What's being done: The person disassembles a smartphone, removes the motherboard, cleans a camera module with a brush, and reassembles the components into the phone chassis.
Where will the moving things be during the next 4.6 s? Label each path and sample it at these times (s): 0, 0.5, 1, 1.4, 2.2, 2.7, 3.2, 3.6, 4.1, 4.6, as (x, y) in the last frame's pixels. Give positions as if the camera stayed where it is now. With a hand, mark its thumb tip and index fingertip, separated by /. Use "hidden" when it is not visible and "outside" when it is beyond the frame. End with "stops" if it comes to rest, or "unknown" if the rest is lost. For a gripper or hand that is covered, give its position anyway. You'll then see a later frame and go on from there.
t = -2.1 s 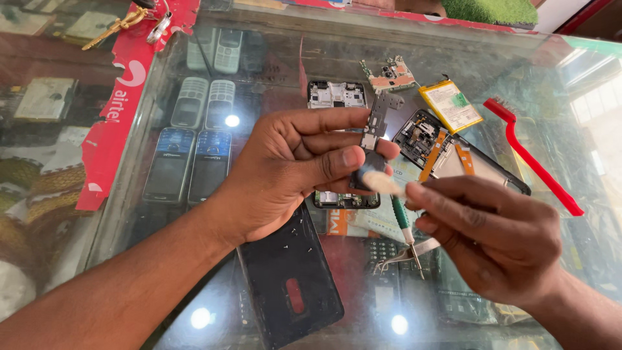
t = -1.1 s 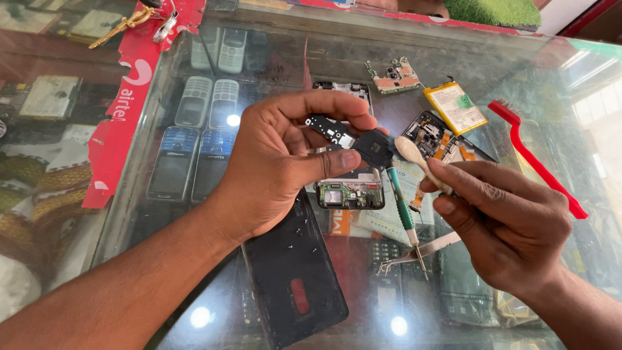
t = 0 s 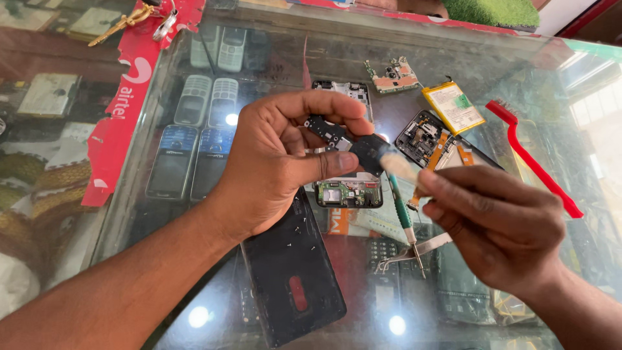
black phone speaker module: (349, 144) (352, 151) (355, 143) (354, 137) (370, 138) (372, 141) (372, 146) (372, 154) stops
white toothbrush with blue bristles: (428, 187) (433, 174) (431, 181) (425, 190) (412, 196) (424, 176) (423, 174) (426, 173) (406, 184) (416, 171)
left hand: (354, 167)/(360, 115) (357, 175)/(364, 134) (354, 164)/(328, 66) (343, 158)/(315, 66) (354, 158)/(365, 134) (352, 158)/(372, 135) (351, 155)/(377, 139) (364, 173)/(373, 138) (358, 176)/(347, 106) (363, 177)/(343, 114)
right hand: (431, 202)/(432, 171) (431, 200)/(426, 169) (435, 196)/(428, 157) (426, 206)/(418, 168) (421, 206)/(412, 179) (425, 197)/(418, 163) (427, 195)/(414, 168) (431, 185)/(423, 157) (425, 190)/(414, 160) (424, 192)/(414, 163)

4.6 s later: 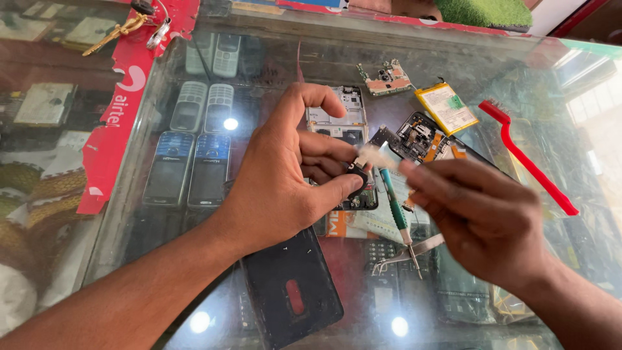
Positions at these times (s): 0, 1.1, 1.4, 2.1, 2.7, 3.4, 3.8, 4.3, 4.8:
black phone speaker module: (369, 158) (366, 157) (367, 154) (371, 160) (370, 163) (366, 154) (365, 152) (360, 140) (333, 132)
white toothbrush with blue bristles: (410, 173) (442, 170) (431, 174) (438, 170) (436, 171) (424, 193) (424, 196) (426, 184) (431, 175)
left hand: (358, 180)/(337, 117) (359, 177)/(367, 130) (355, 167)/(370, 121) (356, 173)/(375, 129) (357, 175)/(375, 133) (353, 170)/(366, 123) (354, 168)/(365, 122) (349, 156)/(356, 108) (337, 145)/(335, 104)
right hand: (418, 193)/(407, 165) (437, 182)/(441, 145) (426, 190)/(425, 155) (427, 184)/(432, 153) (428, 184)/(429, 157) (435, 207)/(417, 171) (430, 215)/(416, 183) (431, 203)/(422, 170) (426, 187)/(421, 150)

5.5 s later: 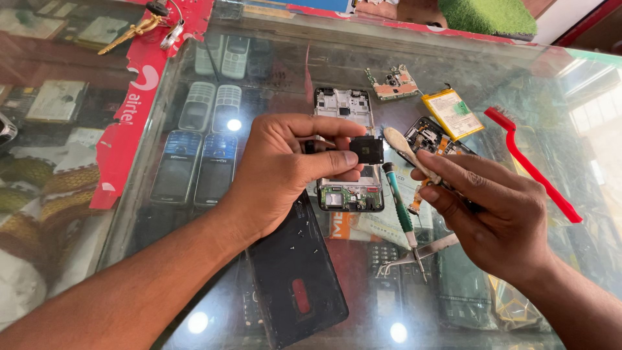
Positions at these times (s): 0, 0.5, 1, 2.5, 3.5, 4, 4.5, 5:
black phone speaker module: (356, 149) (356, 148) (360, 151) (358, 157) (362, 137) (364, 139) (362, 145) (368, 151)
white toothbrush with blue bristles: (430, 174) (424, 180) (427, 185) (430, 182) (434, 188) (429, 182) (414, 197) (424, 195)
left hand: (352, 160)/(362, 131) (354, 157)/(362, 133) (356, 157)/(366, 137) (356, 172)/(345, 132) (359, 152)/(354, 105) (359, 155)/(360, 103) (357, 162)/(363, 106) (362, 168)/(370, 117)
right hand: (423, 191)/(423, 151) (426, 195)/(420, 163) (424, 203)/(421, 171) (431, 197)/(422, 162) (429, 205)/(424, 177) (433, 202)/(423, 173) (427, 207)/(415, 180) (429, 213)/(420, 184)

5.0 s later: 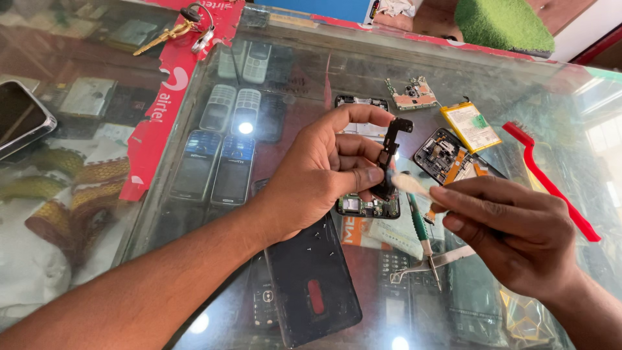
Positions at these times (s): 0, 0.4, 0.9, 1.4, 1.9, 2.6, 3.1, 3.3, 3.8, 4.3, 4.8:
black phone speaker module: (387, 157) (384, 152) (385, 154) (384, 146) (387, 154) (362, 147) (362, 147) (362, 148) (363, 151) (374, 156) (376, 156)
white toothbrush with blue bristles: (440, 202) (445, 188) (441, 191) (437, 194) (436, 190) (448, 189) (439, 192) (443, 189) (427, 199) (452, 191) (452, 183)
left hand: (381, 173)/(389, 125) (378, 168)/(386, 122) (380, 171)/(387, 125) (375, 167)/(374, 117) (376, 180)/(379, 130) (372, 163)/(360, 121) (369, 163)/(359, 125) (371, 162)/(359, 126) (374, 164)/(363, 124) (381, 173)/(371, 136) (383, 182)/(380, 159)
right hand: (445, 220)/(436, 192) (446, 212)/(438, 186) (445, 215)/(434, 191) (446, 210)/(435, 184) (444, 205)/(437, 175) (443, 207)/(442, 170) (439, 212)/(433, 179) (442, 209)/(436, 177) (442, 210)/(434, 177) (455, 206)/(447, 169) (449, 199)/(448, 162)

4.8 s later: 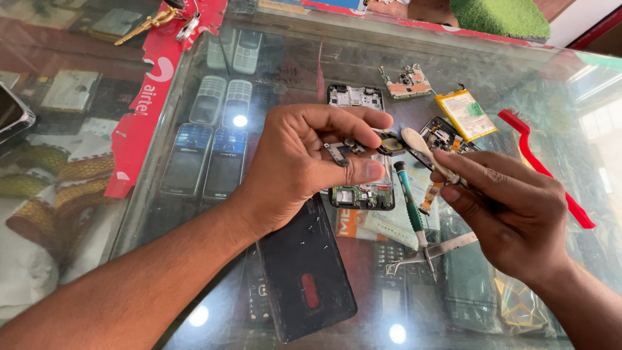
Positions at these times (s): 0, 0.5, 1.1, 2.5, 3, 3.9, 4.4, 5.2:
black phone speaker module: (367, 146) (362, 141) (366, 147) (361, 137) (365, 131) (392, 138) (394, 145) (392, 145)
white toothbrush with blue bristles: (447, 173) (434, 182) (431, 183) (428, 187) (442, 180) (431, 179) (431, 180) (445, 170)
left hand: (375, 174)/(372, 149) (373, 158)/(377, 128) (375, 168)/(382, 141) (367, 154)/(371, 125) (366, 149)/(356, 107) (371, 169)/(361, 119) (373, 175)/(363, 125) (369, 168)/(358, 122)
right hand: (443, 189)/(442, 151) (437, 198)/(433, 162) (440, 198)/(432, 165) (440, 202)/(434, 168) (442, 195)/(437, 159) (434, 196)/(431, 168) (432, 201)/(427, 171) (442, 190)/(442, 160)

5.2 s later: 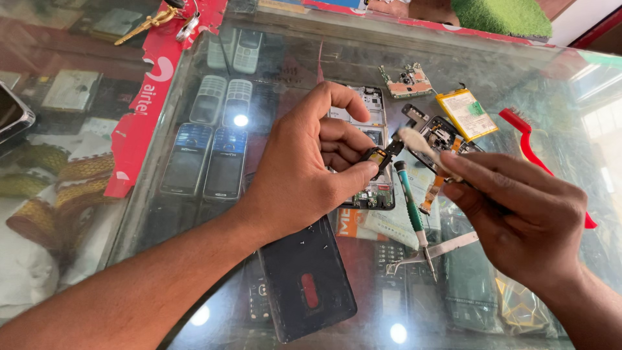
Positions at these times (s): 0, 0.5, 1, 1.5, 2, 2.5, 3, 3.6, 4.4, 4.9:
black phone speaker module: (395, 145) (396, 147) (393, 142) (354, 119) (357, 121) (356, 121) (356, 122) (357, 124) (329, 87) (340, 93)
white toothbrush with blue bristles: (447, 170) (462, 157) (517, 142) (507, 190) (513, 240) (510, 243) (510, 243) (510, 243) (510, 243) hidden
left hand: (370, 168)/(361, 121) (372, 171)/(361, 125) (369, 167)/(361, 119) (342, 145)/(335, 105) (342, 147)/(338, 105) (343, 148)/(336, 107) (341, 152)/(336, 110) (342, 150)/(337, 111) (309, 98)/(307, 79) (315, 103)/(318, 86)
right hand: (444, 190)/(444, 160) (453, 184)/(453, 154) (502, 151)/(507, 114) (477, 197)/(481, 180) (464, 243)/(469, 219) (545, 106)/(541, 88) (466, 155)/(479, 139) (447, 163)/(434, 148) (402, 182)/(396, 166) (387, 221)/(376, 200)

